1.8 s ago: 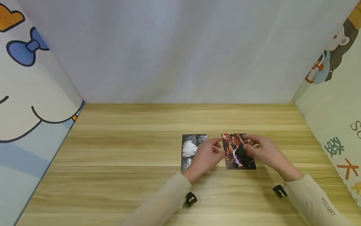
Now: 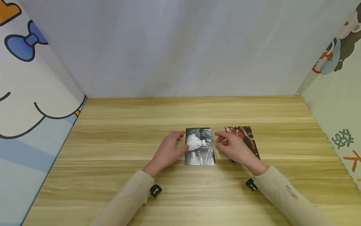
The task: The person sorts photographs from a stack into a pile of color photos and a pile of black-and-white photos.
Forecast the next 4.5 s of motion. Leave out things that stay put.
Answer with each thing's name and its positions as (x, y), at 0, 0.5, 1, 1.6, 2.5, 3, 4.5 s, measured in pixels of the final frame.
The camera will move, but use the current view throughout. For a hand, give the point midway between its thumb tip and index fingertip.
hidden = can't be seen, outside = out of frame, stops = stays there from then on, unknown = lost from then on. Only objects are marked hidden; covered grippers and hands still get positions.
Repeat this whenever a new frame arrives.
black-and-white photo of a white dress: (200, 146) (200, 146) (199, 147) (199, 146) (197, 144) (194, 144) (182, 144)
left hand: (184, 137) (183, 141) (184, 146) (184, 142) (181, 139) (179, 139) (166, 139)
right hand: (211, 137) (209, 139) (207, 139) (207, 139) (206, 138) (204, 138) (192, 137)

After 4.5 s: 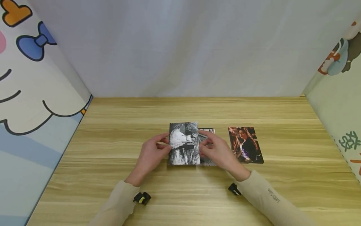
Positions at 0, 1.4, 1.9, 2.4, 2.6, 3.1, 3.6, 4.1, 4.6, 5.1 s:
black-and-white photo of a white dress: (184, 143) (172, 143) (169, 142) (165, 144) stops
left hand: (169, 139) (158, 138) (156, 137) (152, 139) (152, 139) (152, 139) (152, 140) (152, 139) (154, 134) (163, 134)
right hand: (195, 137) (183, 136) (181, 136) (177, 136) (176, 136) (176, 137) (175, 138) (175, 138) (177, 134) (193, 133)

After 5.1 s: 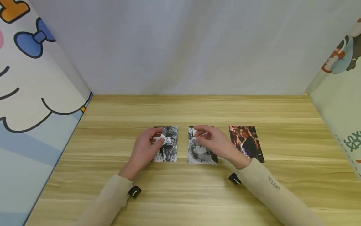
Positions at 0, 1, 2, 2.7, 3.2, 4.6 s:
left hand: (162, 133) (188, 138) (186, 146) (187, 144) (187, 139) (185, 137)
right hand: (192, 132) (212, 135) (212, 140) stops

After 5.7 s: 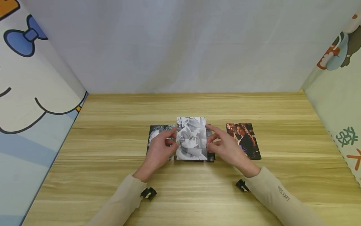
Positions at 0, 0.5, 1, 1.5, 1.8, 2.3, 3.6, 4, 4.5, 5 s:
black-and-white photo of a person in a hat: (191, 138) (188, 138) (184, 138) (180, 139) (176, 140) (173, 141) (166, 140) (164, 140) stops
left hand: (176, 134) (172, 134) (169, 134) (164, 134) (161, 135) (158, 136) (152, 135) (150, 134) stops
right hand: (203, 134) (198, 133) (195, 132) (191, 133) (187, 133) (184, 134) (178, 131) (177, 131) (175, 133) (174, 133)

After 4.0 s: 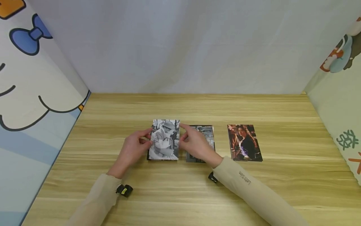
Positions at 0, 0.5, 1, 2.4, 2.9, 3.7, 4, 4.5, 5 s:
left hand: (152, 134) (149, 135) (150, 134) (150, 136) (150, 136) (150, 136) (151, 134) (159, 133) (174, 136)
right hand: (178, 131) (176, 133) (175, 133) (175, 134) (175, 134) (174, 135) (174, 132) (183, 132) (198, 131)

